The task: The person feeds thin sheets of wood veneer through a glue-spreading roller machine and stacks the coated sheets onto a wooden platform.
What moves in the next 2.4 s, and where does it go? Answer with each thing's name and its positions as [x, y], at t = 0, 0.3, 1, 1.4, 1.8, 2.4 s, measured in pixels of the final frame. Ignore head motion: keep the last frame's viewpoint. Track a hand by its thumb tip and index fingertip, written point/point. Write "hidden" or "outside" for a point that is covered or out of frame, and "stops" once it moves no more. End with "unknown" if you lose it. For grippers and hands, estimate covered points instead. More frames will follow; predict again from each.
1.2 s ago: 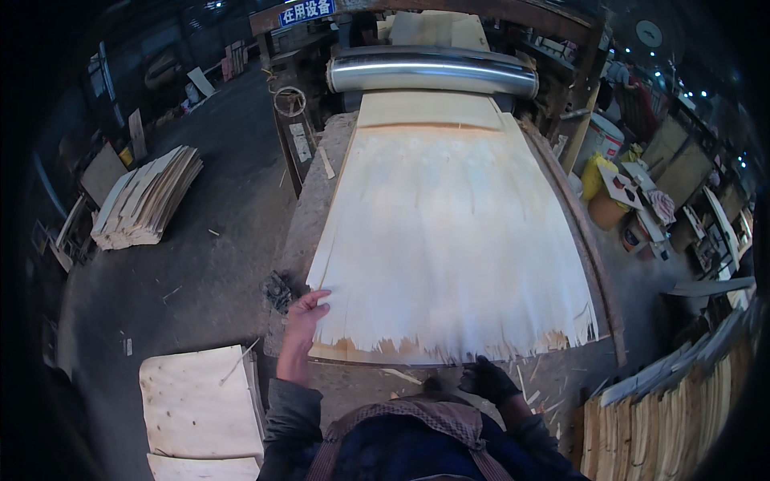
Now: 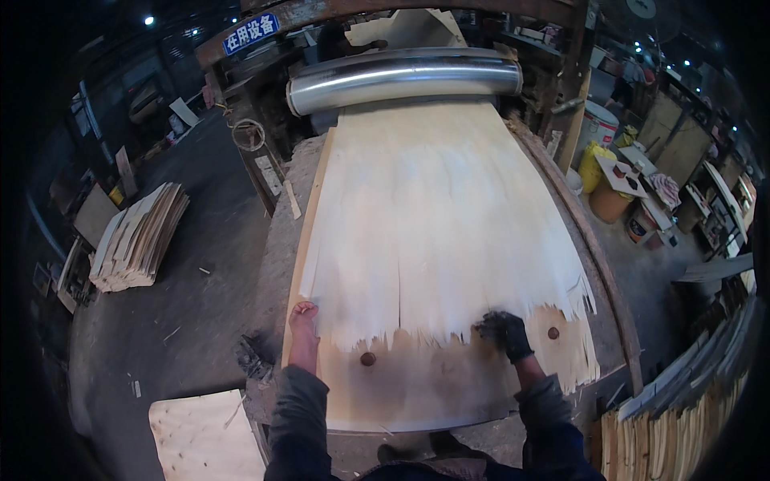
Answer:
pale veneer sheet with ragged edge: [431, 214] [434, 187] [397, 31] [397, 31] [397, 31] hidden
brown-streaked veneer sheet with dark knots: [436, 378] [436, 378] [436, 378] [425, 268] [430, 271] [427, 193]
left hand: [316, 309]/[309, 304] [313, 282]/[305, 273] [324, 369]/[313, 353] [296, 368]/[283, 353] [272, 377]/[271, 366] [317, 380]/[299, 363]
right hand: [500, 317]/[487, 318] [493, 281]/[482, 279] [481, 415]/[466, 420] [484, 410]/[469, 416] [483, 416]/[481, 417] [467, 283]/[460, 287]

